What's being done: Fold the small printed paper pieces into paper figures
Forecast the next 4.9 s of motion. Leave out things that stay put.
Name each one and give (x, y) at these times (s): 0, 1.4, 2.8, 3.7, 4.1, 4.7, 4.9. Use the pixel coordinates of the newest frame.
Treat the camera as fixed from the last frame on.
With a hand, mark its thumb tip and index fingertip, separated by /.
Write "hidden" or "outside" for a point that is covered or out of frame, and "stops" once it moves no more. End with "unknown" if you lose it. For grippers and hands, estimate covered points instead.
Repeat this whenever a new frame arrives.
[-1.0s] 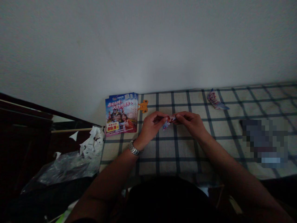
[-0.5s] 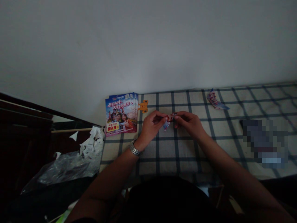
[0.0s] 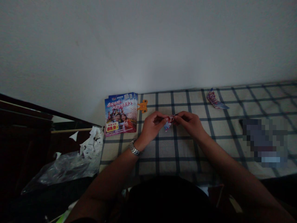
right hand: (174, 117)/(176, 121) (173, 119)/(173, 122) (172, 120)/(172, 122) (171, 121)/(171, 123) (171, 124)/(171, 126) stops

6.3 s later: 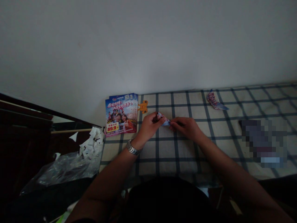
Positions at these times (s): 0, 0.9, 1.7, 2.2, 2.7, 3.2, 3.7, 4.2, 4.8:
small folded printed paper: (164, 120) (167, 120) stops
left hand: (167, 118)/(162, 121) (169, 122)/(168, 119) (172, 126)/(169, 123) (169, 122)/(167, 114) (169, 121)/(167, 116) (169, 121)/(168, 115) (168, 121)/(168, 116) (166, 121)/(170, 115) (165, 120)/(170, 115)
right hand: (171, 124)/(170, 128) (176, 118)/(174, 118) (175, 120)/(172, 115) (171, 124)/(169, 115) (169, 127)/(168, 117) (170, 125)/(169, 117) (172, 122)/(170, 116) (173, 121)/(171, 115) (175, 119)/(173, 116)

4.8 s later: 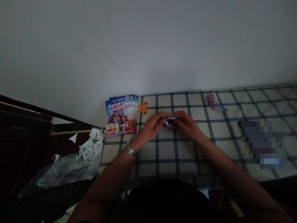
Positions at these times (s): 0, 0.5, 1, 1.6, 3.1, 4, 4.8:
small folded printed paper: (169, 121) (169, 120) (169, 120) (169, 119) (168, 122) (167, 123) (168, 128)
left hand: (165, 121)/(170, 116) (163, 121)/(169, 117) (168, 123)/(168, 119) (168, 123)/(168, 119) (166, 119)/(163, 119) (168, 120)/(166, 123) (169, 124)/(168, 126)
right hand: (174, 120)/(173, 117) (174, 120)/(173, 118) (171, 125)/(172, 120) (169, 126)/(171, 119) (169, 126)/(169, 126) (170, 126)/(169, 128) (171, 124)/(171, 126)

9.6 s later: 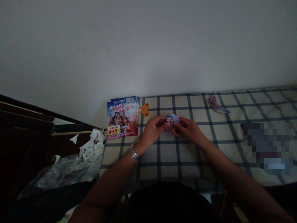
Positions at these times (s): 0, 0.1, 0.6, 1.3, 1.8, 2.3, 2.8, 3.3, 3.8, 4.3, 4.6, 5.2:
small folded printed paper: (173, 119) (173, 119) (173, 122) (173, 125) (170, 128) (171, 125) (171, 126) (171, 126) (171, 126) (170, 122) (170, 119) (168, 117)
left hand: (170, 124)/(169, 121) (170, 124)/(169, 122) (169, 126)/(169, 122) (171, 125)/(170, 123) (170, 125)/(169, 126) (170, 126)/(171, 126) (171, 127)/(171, 126) (170, 126)/(170, 126) (168, 124)/(168, 123) (163, 118)/(162, 117) (160, 116)/(159, 115) (156, 115)/(155, 116)
right hand: (173, 124)/(172, 127) (173, 124)/(172, 126) (173, 124)/(173, 122) (175, 123)/(175, 124) (173, 127)/(173, 129) (173, 127)/(172, 127) (174, 127)/(174, 129) (174, 127)/(174, 128) (176, 125)/(175, 124) (179, 121)/(178, 118) (181, 119)/(179, 117) (181, 117)/(182, 117)

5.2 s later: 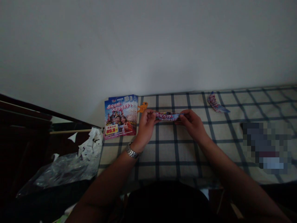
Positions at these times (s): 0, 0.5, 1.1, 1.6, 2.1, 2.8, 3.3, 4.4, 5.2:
small folded printed paper: (167, 116) (167, 116) (168, 117) (168, 119) (169, 121) stops
left hand: (155, 114)/(154, 115) (155, 113)/(153, 114) (161, 118)/(161, 115) (165, 120)/(159, 117) (166, 121)/(162, 119) (165, 120)/(162, 120) (166, 120)/(163, 119) (170, 125)/(169, 123) (168, 122)/(167, 121)
right hand: (180, 116)/(181, 116) (181, 114)/(181, 115) (181, 115)/(182, 115) (179, 118)/(180, 116) (174, 121)/(176, 119) (174, 121)/(176, 120) (171, 129)/(170, 120) (174, 125)/(174, 125) (175, 124)/(175, 124)

